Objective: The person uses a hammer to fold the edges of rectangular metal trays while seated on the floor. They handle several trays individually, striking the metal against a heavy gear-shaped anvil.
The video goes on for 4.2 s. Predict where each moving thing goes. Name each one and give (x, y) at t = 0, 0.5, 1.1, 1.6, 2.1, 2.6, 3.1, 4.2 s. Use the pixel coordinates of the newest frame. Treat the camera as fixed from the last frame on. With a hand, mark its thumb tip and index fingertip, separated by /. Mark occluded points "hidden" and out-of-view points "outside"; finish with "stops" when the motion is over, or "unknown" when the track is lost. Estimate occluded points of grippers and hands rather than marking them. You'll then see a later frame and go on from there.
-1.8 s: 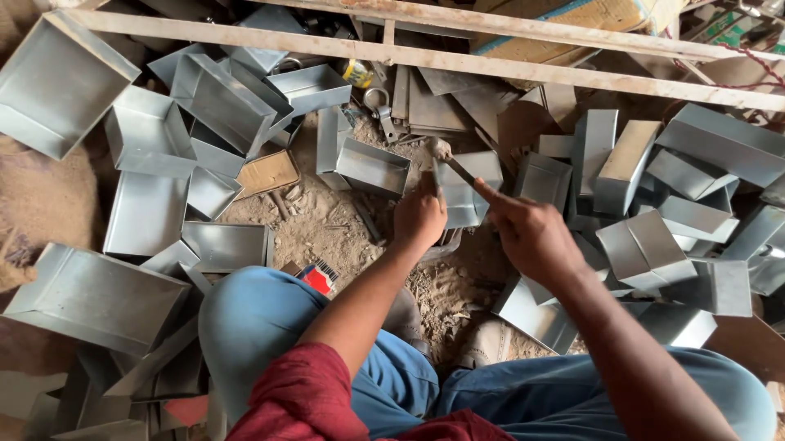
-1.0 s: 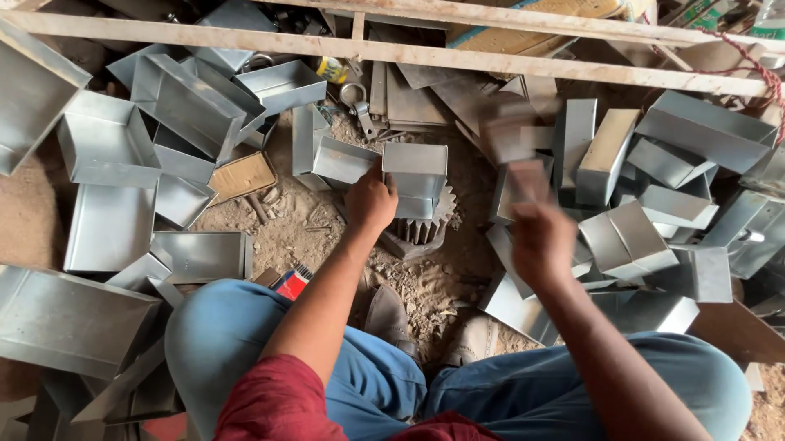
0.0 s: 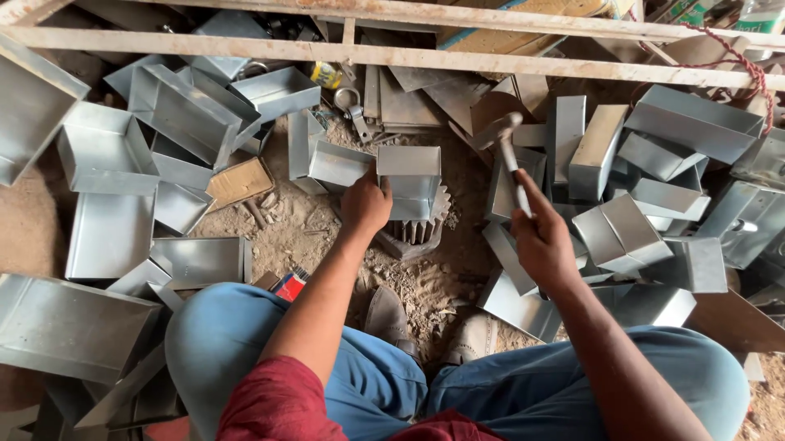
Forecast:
ball-peen hammer: (512, 165) (503, 160) (560, 155) (510, 168) (522, 161) (499, 187) (482, 184) (488, 187)
left hand: (386, 175)/(381, 160) (384, 172)/(381, 161) (411, 192)/(428, 157) (416, 186)/(432, 163) (410, 192)/(430, 165) (411, 195)/(429, 163) (407, 193)/(426, 164) (410, 194)/(420, 167)
right hand: (517, 213)/(523, 170) (511, 211)/(513, 169) (557, 215)/(565, 177) (518, 209)/(518, 219) (523, 204)/(522, 218) (505, 218)/(511, 227) (492, 213)/(502, 227) (494, 216)/(499, 231)

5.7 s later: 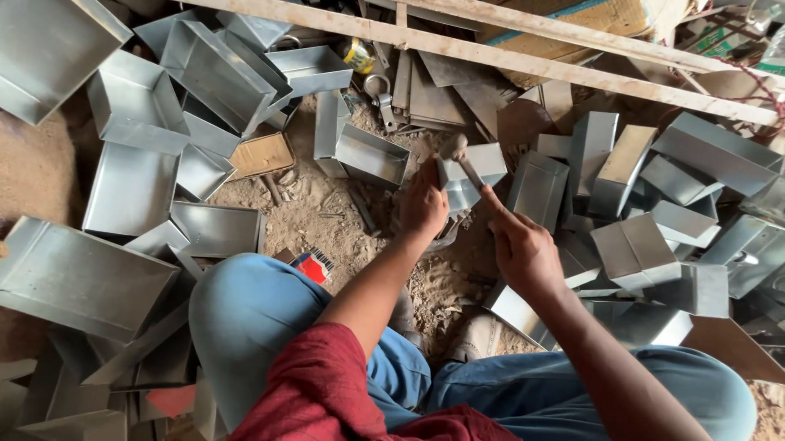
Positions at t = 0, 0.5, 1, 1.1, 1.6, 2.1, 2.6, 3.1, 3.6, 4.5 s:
ball-peen hammer: (473, 175) (496, 194) (496, 188) (490, 192) (482, 198) (506, 196) (502, 242) (480, 238) (542, 202) (495, 229)
rectangular metal tray: (472, 176) (471, 174) (465, 176) (464, 177) (464, 180) (451, 176) (457, 234) (449, 299) (430, 176) (472, 167)
left hand: (439, 179)/(432, 157) (438, 179)/(431, 156) (437, 179)/(430, 162) (436, 179)/(430, 163) (434, 181)/(428, 165) (426, 182)/(421, 173) (440, 208)/(432, 212) (461, 254)/(456, 251) (407, 172)/(401, 157) (481, 178)/(462, 134)
right hand: (499, 223)/(489, 182) (519, 245)/(508, 205) (517, 244)/(510, 204) (515, 245)/(507, 204) (506, 248)/(497, 209) (514, 244)/(527, 202) (473, 274)/(486, 254) (463, 300)/(479, 281) (509, 255)/(547, 211) (492, 271)/(502, 238)

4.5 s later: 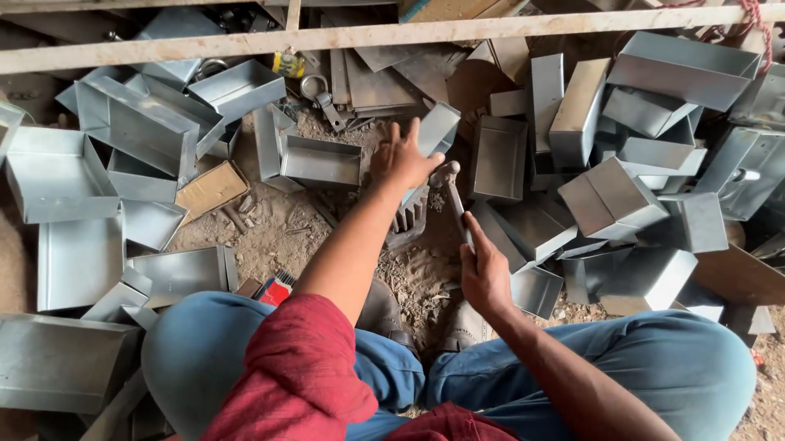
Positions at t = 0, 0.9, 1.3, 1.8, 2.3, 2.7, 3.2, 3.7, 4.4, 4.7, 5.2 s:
ball-peen hammer: (457, 206) (428, 219) (440, 224) (425, 226) (456, 221) (449, 211) (467, 209) (492, 202) (477, 199) (476, 212) (462, 209)
rectangular metal tray: (427, 147) (427, 147) (424, 152) (424, 151) (400, 167) (400, 186) (405, 180) (421, 181) (400, 245) (409, 223) (403, 177)
left hand: (438, 157)/(411, 116) (438, 156)/(403, 127) (440, 161)/(406, 134) (437, 160)/(402, 132) (400, 157)/(375, 151) (366, 191)/(381, 180) (371, 190)/(395, 178) (395, 196)/(403, 193) (373, 232)/(352, 185) (374, 192)/(367, 153) (416, 148)/(421, 131)
right hand: (463, 248)/(467, 214) (446, 262)/(438, 226) (454, 265)/(452, 231) (450, 272)/(440, 233) (451, 254)/(461, 223) (435, 247)/(433, 223) (445, 234)/(441, 230) (458, 226)/(460, 225) (454, 237)/(450, 229) (471, 218)/(461, 222) (468, 247)/(473, 213)

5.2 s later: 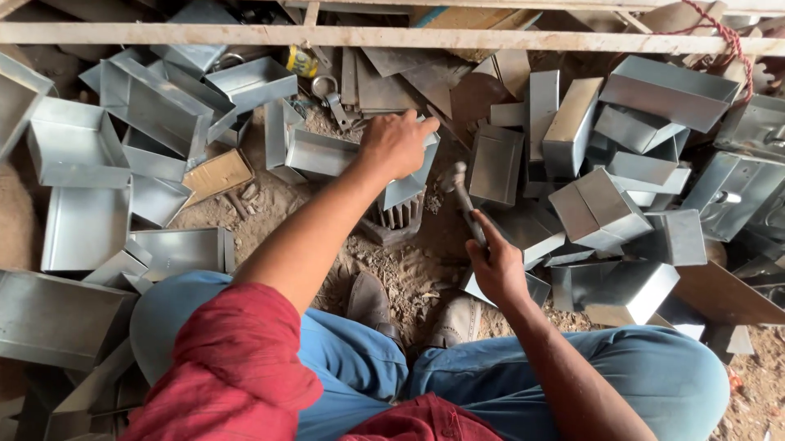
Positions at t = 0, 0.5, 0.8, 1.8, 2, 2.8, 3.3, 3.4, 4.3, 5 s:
ball-peen hammer: (466, 206) (428, 207) (435, 205) (430, 211) (424, 213) (465, 186) (493, 178) (489, 181) (432, 193) (443, 186)
rectangular metal tray: (410, 172) (404, 185) (405, 185) (398, 194) (396, 192) (384, 203) (412, 221) (413, 224) (355, 181) (361, 181)
left hand: (423, 144)/(429, 127) (450, 167)/(424, 140) (450, 155)/(428, 136) (440, 156)/(419, 138) (439, 155)/(417, 137) (330, 156)/(342, 154) (365, 178)/(378, 171) (387, 205)/(384, 179) (370, 172)/(386, 156) (375, 178)/(392, 161)
right hand: (470, 243)/(477, 210) (447, 244)/(437, 210) (446, 251)/(440, 214) (439, 258)/(434, 217) (436, 257)/(432, 217) (446, 232)/(455, 205) (447, 233)/(453, 215) (442, 238)/(450, 220) (447, 228)/(445, 192) (454, 229)/(453, 191)

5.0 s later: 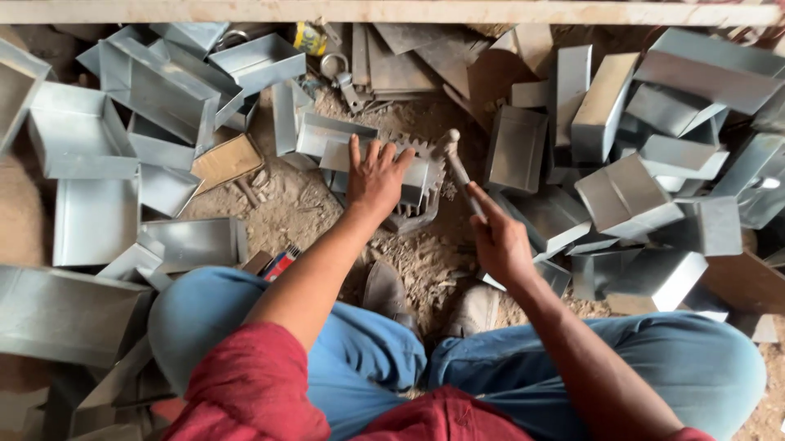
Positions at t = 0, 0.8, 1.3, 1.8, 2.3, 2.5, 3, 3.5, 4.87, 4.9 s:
ball-peen hammer: (462, 175) (474, 176) (466, 198) (495, 186) (497, 147) (485, 152) (471, 152) (549, 104) (476, 190) (476, 188)
rectangular metal tray: (375, 170) (403, 160) (426, 206) (462, 213) (433, 158) (398, 148) (405, 142) (402, 145) (405, 169) (404, 177)
left hand: (390, 167)/(407, 149) (378, 138)/(390, 112) (407, 151)/(423, 164) (440, 179)/(447, 169) (446, 196)/(415, 133) (421, 172)/(394, 128) (426, 169)/(382, 121) (424, 174)/(380, 126) (412, 174)/(405, 141) (411, 171)/(408, 150)
right hand: (474, 220)/(473, 181) (466, 215)/(486, 175) (443, 249)/(462, 191) (462, 230)/(459, 229) (465, 223)/(495, 175) (491, 211)/(507, 160) (519, 201)/(513, 167) (544, 187)/(551, 146) (497, 221)/(496, 182) (498, 220)/(497, 181)

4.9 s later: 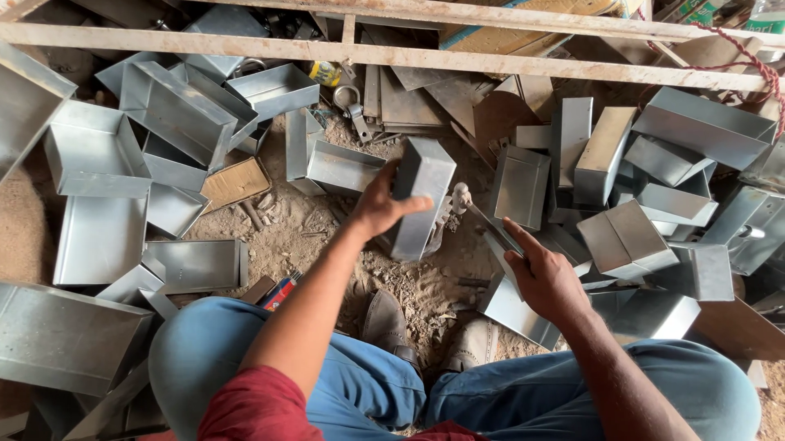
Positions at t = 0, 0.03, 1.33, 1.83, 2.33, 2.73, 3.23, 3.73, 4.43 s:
ball-peen hammer: (488, 223) (488, 221) (480, 179) (505, 192) (508, 193) (502, 195) (491, 182) (454, 197) (507, 180)
rectangular metal tray: (420, 198) (417, 206) (413, 233) (426, 233) (420, 169) (428, 210) (421, 234) (419, 238) (418, 193)
left hand: (427, 205)/(419, 171) (426, 202)/(421, 179) (419, 210)/(420, 213) (431, 222)/(430, 206) (433, 203)/(394, 151) (431, 205)/(418, 185) (419, 212)/(418, 213) (418, 211)/(422, 216) (428, 201)/(409, 170)
right hand: (508, 255)/(509, 216) (509, 254)/(509, 215) (504, 234)/(496, 196) (519, 237)/(523, 196) (522, 235)/(531, 195) (519, 239)/(524, 197) (499, 233)/(494, 193) (477, 235)/(467, 196) (515, 229)/(523, 189)

